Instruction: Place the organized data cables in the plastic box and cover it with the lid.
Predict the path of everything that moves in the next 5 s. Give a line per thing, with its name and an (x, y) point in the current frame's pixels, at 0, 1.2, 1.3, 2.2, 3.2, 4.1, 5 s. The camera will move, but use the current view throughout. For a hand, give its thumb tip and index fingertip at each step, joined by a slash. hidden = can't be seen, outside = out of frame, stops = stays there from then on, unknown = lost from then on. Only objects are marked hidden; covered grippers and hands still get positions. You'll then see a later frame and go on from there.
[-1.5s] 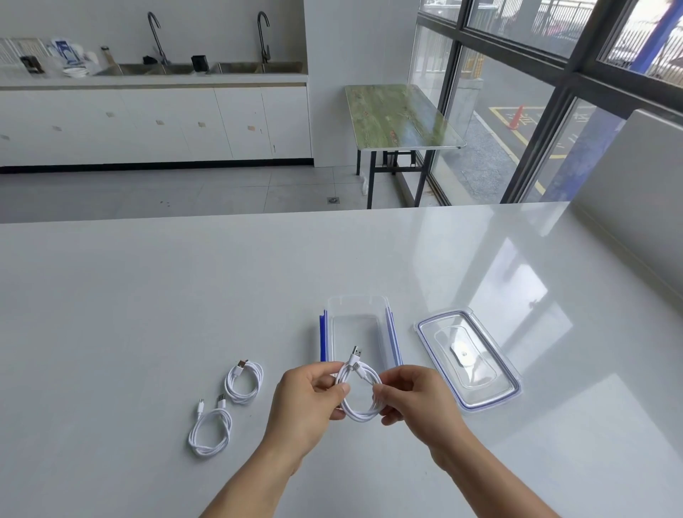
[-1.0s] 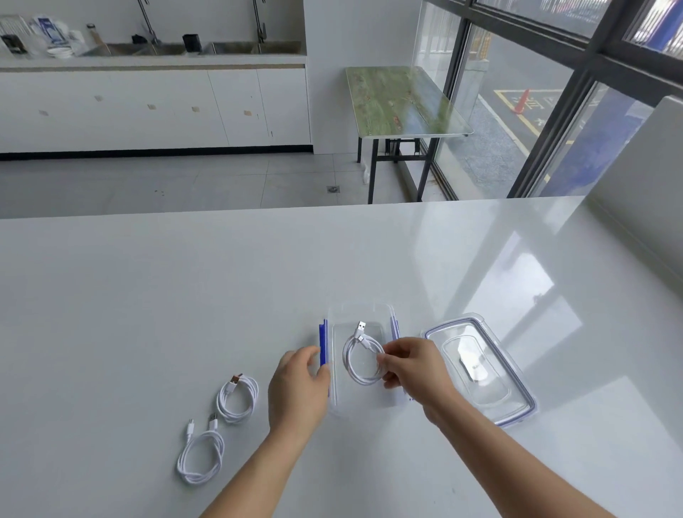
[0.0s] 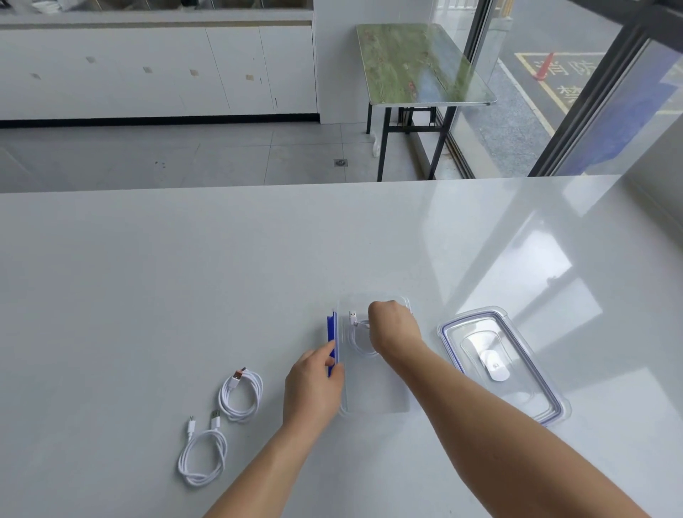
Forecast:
coiled white data cable: (240, 394) (240, 394) (240, 394) (237, 397) (241, 383) (401, 357) (384, 394)
coiled white data cable: (202, 455) (202, 455) (203, 454) (213, 450) (194, 444) (357, 358) (370, 352)
left hand: (336, 362)/(342, 343) (275, 398)/(278, 386) (236, 427)/(239, 420) (182, 457)/(182, 459) (167, 454)/(171, 450) (328, 358)/(333, 361) (343, 339)/(348, 345)
right hand: (393, 329)/(384, 329) (365, 329)/(357, 331) (333, 340)/(328, 344) (243, 381)/(262, 385) (260, 365)/(267, 374) (412, 337)/(421, 348) (418, 396)/(411, 394)

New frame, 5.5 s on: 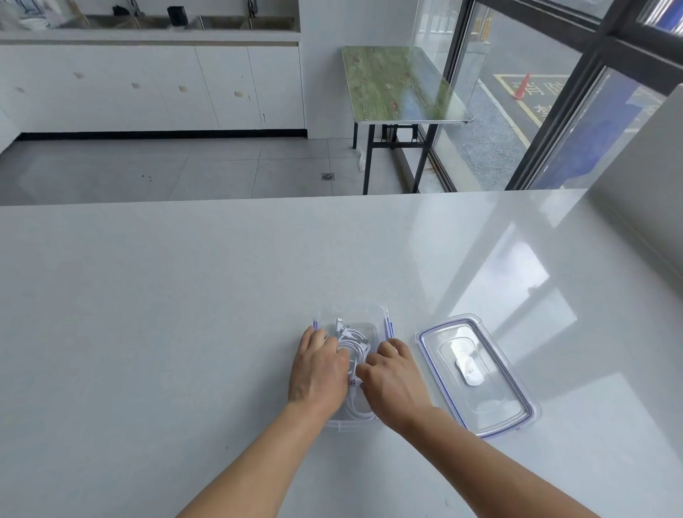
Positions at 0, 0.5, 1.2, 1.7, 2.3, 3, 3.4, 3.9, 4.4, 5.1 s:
clear plastic lid with blue rim: (475, 375) (475, 375) (470, 377) (468, 379) (457, 350) (376, 364) (355, 350) (359, 357) stops
left hand: (330, 385)/(331, 382) (360, 369)/(364, 364) (462, 388)/(447, 366) (462, 379)/(433, 358) (476, 329)/(453, 332) (348, 340)/(355, 349) (311, 344)/(316, 353) (314, 347)/(305, 360) (326, 344)/(312, 361) (329, 347)/(305, 352)
right hand: (383, 397)/(379, 395) (395, 369)/(391, 361) (506, 372)/(508, 361) (506, 370)/(507, 374) (468, 348)/(474, 351) (422, 358)/(415, 375) (395, 339)/(390, 353) (390, 348)/(415, 364) (388, 347)/(399, 341) (386, 349)/(409, 344)

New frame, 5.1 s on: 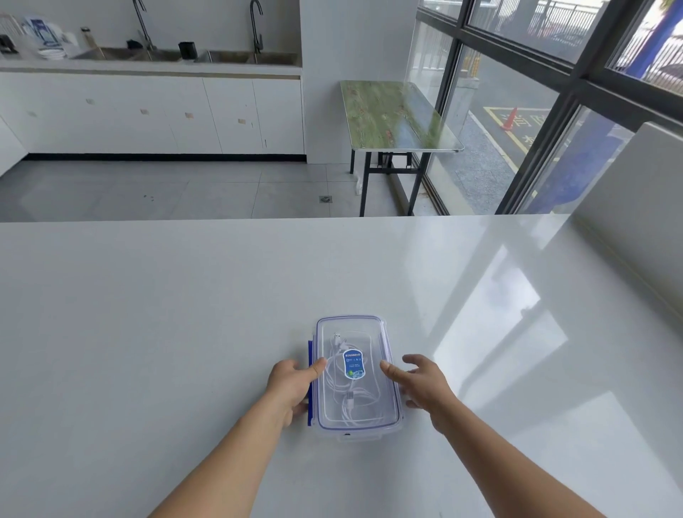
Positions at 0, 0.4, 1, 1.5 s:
left hand: (326, 360)/(302, 366) (327, 367)/(326, 382) (323, 374)/(320, 377) (327, 371)/(320, 381)
right hand: (380, 362)/(403, 358) (381, 367)/(395, 368) (378, 374)/(394, 379) (386, 374)/(394, 368)

